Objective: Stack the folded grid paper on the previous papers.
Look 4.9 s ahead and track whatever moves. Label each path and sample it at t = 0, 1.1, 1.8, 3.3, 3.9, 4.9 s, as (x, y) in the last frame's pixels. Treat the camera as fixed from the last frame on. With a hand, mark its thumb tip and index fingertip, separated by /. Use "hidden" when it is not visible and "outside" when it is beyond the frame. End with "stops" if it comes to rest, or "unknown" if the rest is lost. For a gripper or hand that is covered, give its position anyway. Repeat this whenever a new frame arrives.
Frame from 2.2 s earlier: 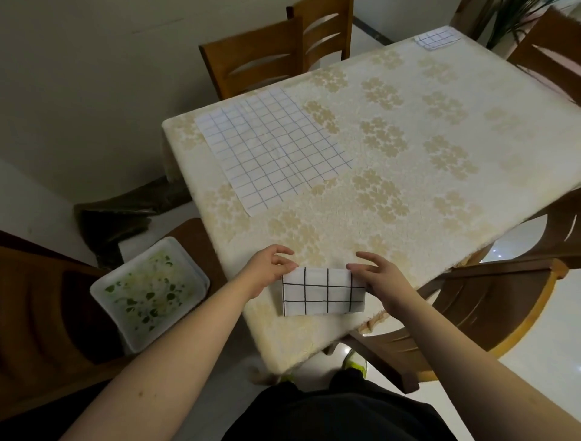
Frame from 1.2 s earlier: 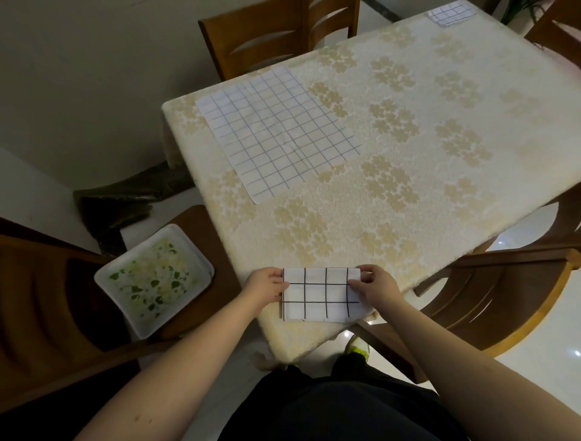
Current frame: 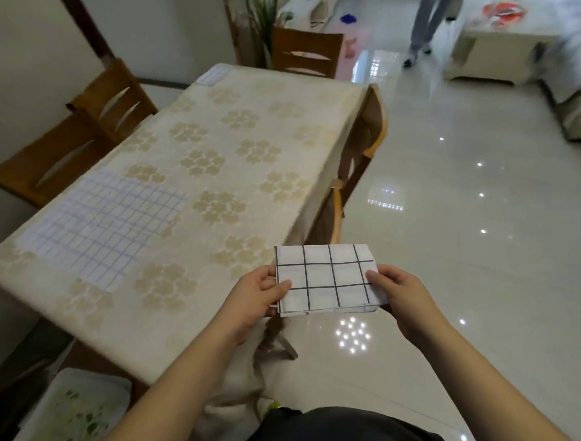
white grid paper: (328, 278) (436, 214) (467, 150) (436, 60) (440, 32) (376, 11)
left hand: (289, 283)/(291, 276) (396, 202)/(389, 209) (430, 137)/(432, 140) (411, 53)/(411, 57) (417, 29)/(417, 32) (358, 16)/(361, 14)
right hand: (368, 274)/(360, 274) (475, 216)/(474, 220) (501, 153)/(497, 155) (458, 61)/(457, 65) (457, 26)/(457, 34) (388, 4)/(387, 5)

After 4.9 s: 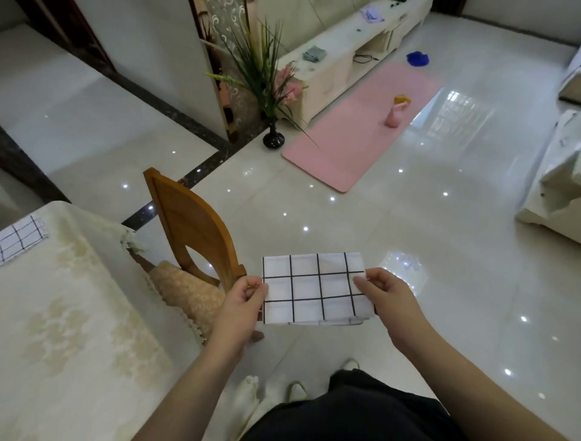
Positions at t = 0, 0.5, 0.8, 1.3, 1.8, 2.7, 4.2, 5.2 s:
white grid paper: (316, 288) (321, 193) (315, 157) (253, 120) (191, 107) (110, 95) outside outside
left hand: (266, 281)/(270, 283) (279, 193)/(284, 195) (278, 161)/(283, 162) (219, 123)/(222, 126) (163, 113)/(167, 114) (85, 99)/(87, 97) outside (6, 214)/(10, 214)
right hand: (356, 279)/(354, 280) (351, 176)/(350, 179) (341, 139)/(339, 142) (271, 100)/(271, 101) (202, 82)/(203, 84) (114, 73)/(113, 75) outside outside

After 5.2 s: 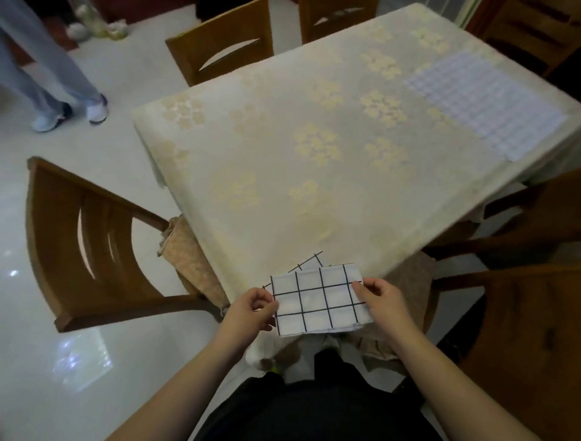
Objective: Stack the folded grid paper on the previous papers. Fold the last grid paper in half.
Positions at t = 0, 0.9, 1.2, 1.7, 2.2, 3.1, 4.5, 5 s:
white grid paper: (320, 300) (307, 290) (307, 289) (310, 287) (304, 290) stops
left hand: (276, 302)/(273, 304) (273, 308)/(268, 310) (273, 305)/(266, 308) (291, 300)/(271, 277) (299, 299)/(277, 276) (306, 312)/(267, 279) outside outside
right hand: (353, 283)/(353, 287) (323, 266)/(328, 265) (324, 265)/(329, 265) (325, 257)/(325, 248) (300, 297)/(296, 272) (309, 304)/(302, 257) outside outside

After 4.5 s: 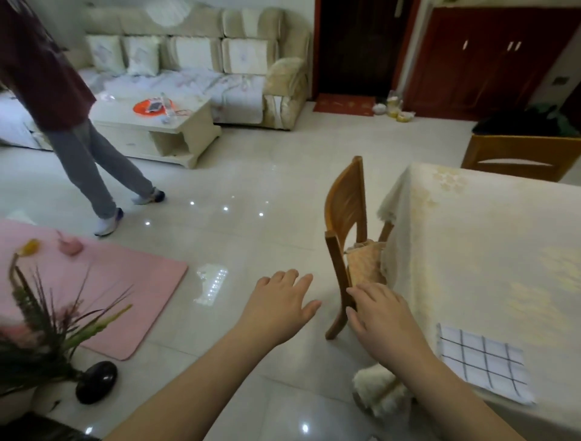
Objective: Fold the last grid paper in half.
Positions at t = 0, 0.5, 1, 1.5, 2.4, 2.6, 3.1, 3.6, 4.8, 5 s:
left hand: (320, 297)/(310, 270) (312, 214)/(304, 199) (309, 163)/(304, 157) (260, 131)/(263, 127) (324, 94)/(328, 92) (331, 90)/(336, 88) (349, 79)/(356, 78) (389, 85)/(395, 88) (493, 67)/(493, 75) (516, 70)/(525, 73)
right hand: (346, 304)/(344, 284) (329, 219)/(328, 202) (325, 167)/(327, 157) (275, 132)/(281, 123) (334, 99)/(342, 93) (339, 97)/(348, 91) (353, 97)/(362, 94) (396, 85)/(406, 86) (501, 72)/(512, 74) (520, 74)/(532, 77)

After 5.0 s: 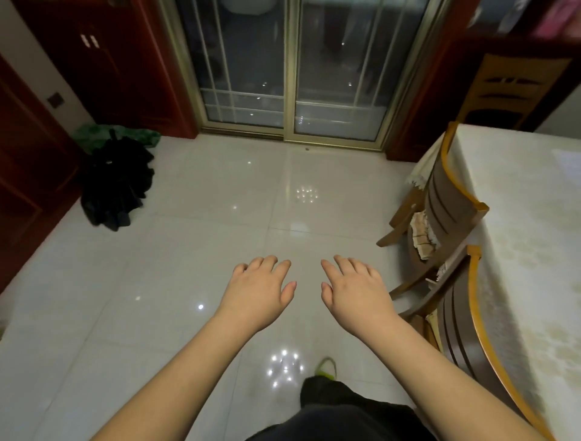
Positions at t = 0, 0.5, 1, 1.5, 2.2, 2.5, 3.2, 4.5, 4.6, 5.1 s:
white grid paper: (570, 169) (570, 169) (570, 169) (570, 169) (570, 169) (570, 169) (570, 169) outside outside outside
left hand: (295, 278)/(290, 254) (346, 185)/(342, 175) (346, 126)/(345, 122) (359, 88)/(361, 87) (428, 63)/(428, 74) (448, 65)/(456, 67) (511, 54)/(525, 58) (542, 152)/(543, 162) (539, 154)/(542, 163) (530, 147)/(531, 156)
right hand: (323, 279)/(324, 254) (382, 181)/(382, 169) (369, 125)/(372, 121) (372, 94)/(378, 91) (434, 74)/(442, 74) (458, 73)/(469, 74) (516, 61)/(535, 65) (563, 171)/(574, 184) (564, 175)/(569, 187) (556, 169)/(563, 178)

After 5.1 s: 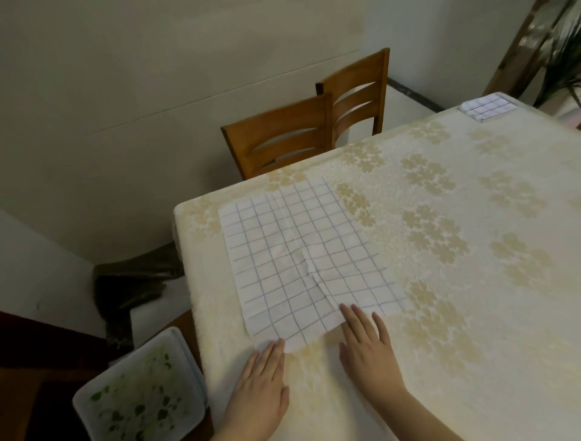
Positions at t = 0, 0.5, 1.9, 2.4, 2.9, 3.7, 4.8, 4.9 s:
white grid paper: (304, 257) (333, 325) outside (355, 403) (349, 382) stops
left hand: (285, 398)/(276, 375) outside outside (284, 362)/(290, 327) (307, 331)/(309, 299) (298, 409)/(300, 374) outside/(347, 394) (340, 440)/(345, 394)
right hand: (347, 344)/(345, 326) outside/(368, 422) outside (462, 402)/(442, 379) (411, 351)/(412, 318) outside/(348, 403) outside outside

